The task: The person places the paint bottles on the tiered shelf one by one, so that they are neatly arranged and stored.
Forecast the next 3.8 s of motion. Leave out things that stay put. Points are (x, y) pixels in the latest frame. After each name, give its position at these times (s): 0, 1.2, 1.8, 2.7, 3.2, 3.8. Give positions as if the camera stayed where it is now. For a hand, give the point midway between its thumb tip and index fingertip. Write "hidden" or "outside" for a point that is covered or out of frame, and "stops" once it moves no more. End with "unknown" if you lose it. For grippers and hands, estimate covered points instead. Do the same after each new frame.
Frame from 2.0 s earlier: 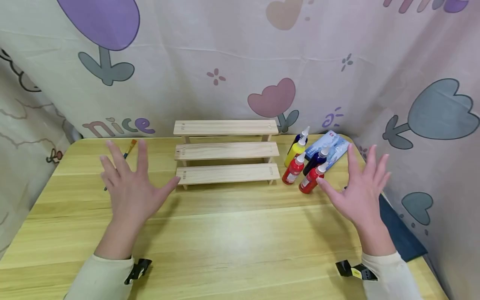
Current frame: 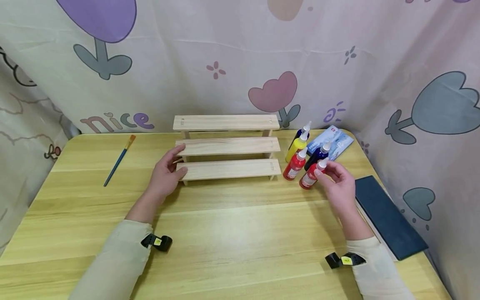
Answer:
red paint bottle: (311, 176) (298, 179) (268, 155) (224, 112) (204, 104) (189, 106)
right hand: (315, 168) (307, 167) (274, 140) (221, 93) (196, 86) (177, 88)

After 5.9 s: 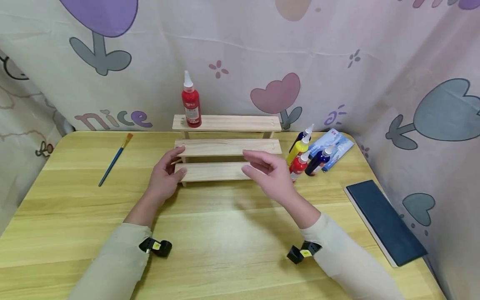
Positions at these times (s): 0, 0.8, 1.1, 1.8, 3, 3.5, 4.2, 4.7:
red paint bottle: (299, 167) (299, 167) (299, 167) (294, 170) (299, 156) (292, 137) (277, 108) (267, 104)
right hand: (240, 161) (295, 171) (306, 161) (297, 159) (306, 143) (299, 120) (279, 87) (266, 85)

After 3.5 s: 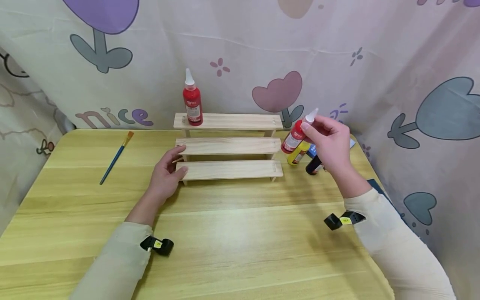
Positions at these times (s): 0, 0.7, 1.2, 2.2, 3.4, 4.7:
red paint bottle: (295, 136) (279, 106) (269, 102) stops
right hand: (301, 119) (281, 86) (268, 83) (264, 86) (313, 105) (324, 154)

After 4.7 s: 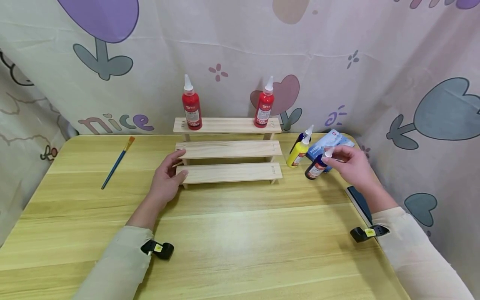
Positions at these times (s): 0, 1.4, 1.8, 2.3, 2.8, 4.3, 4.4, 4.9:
dark blue paint bottle: (318, 165) (295, 151) (273, 141) (239, 129) (210, 131) (197, 137) stops
right hand: (322, 156) (303, 141) (279, 130) (243, 115) (205, 114) (216, 139) (221, 143) (258, 158)

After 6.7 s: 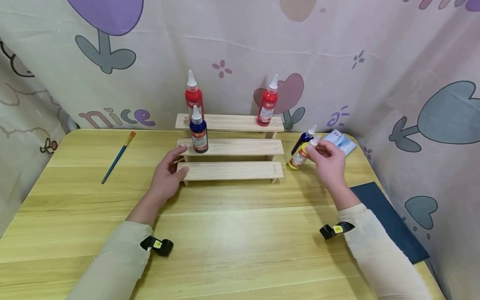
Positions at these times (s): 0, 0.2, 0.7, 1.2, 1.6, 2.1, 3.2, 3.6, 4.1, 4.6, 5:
yellow paint bottle: (300, 156) (303, 150) (289, 138) (272, 135) stops
dark blue paint bottle: (302, 142) (302, 142) (302, 142) hidden hidden hidden (303, 145) (302, 147) (304, 150) (305, 158) (298, 160)
right hand: (307, 144) (310, 138) (297, 124) (275, 121) (270, 121) (279, 124) (307, 132) (304, 136) (309, 140) (314, 148) (305, 149)

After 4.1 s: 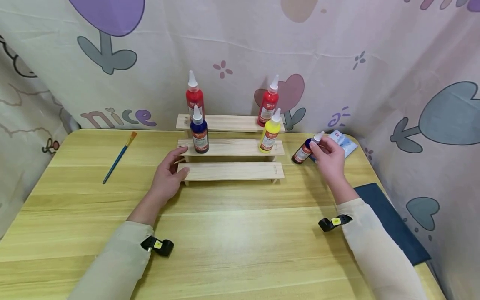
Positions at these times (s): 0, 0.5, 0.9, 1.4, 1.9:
dark blue paint bottle: (305, 151) (305, 158) (297, 160) (273, 158) (250, 157)
right hand: (309, 141) (315, 148) (306, 150) (278, 146) (251, 146)

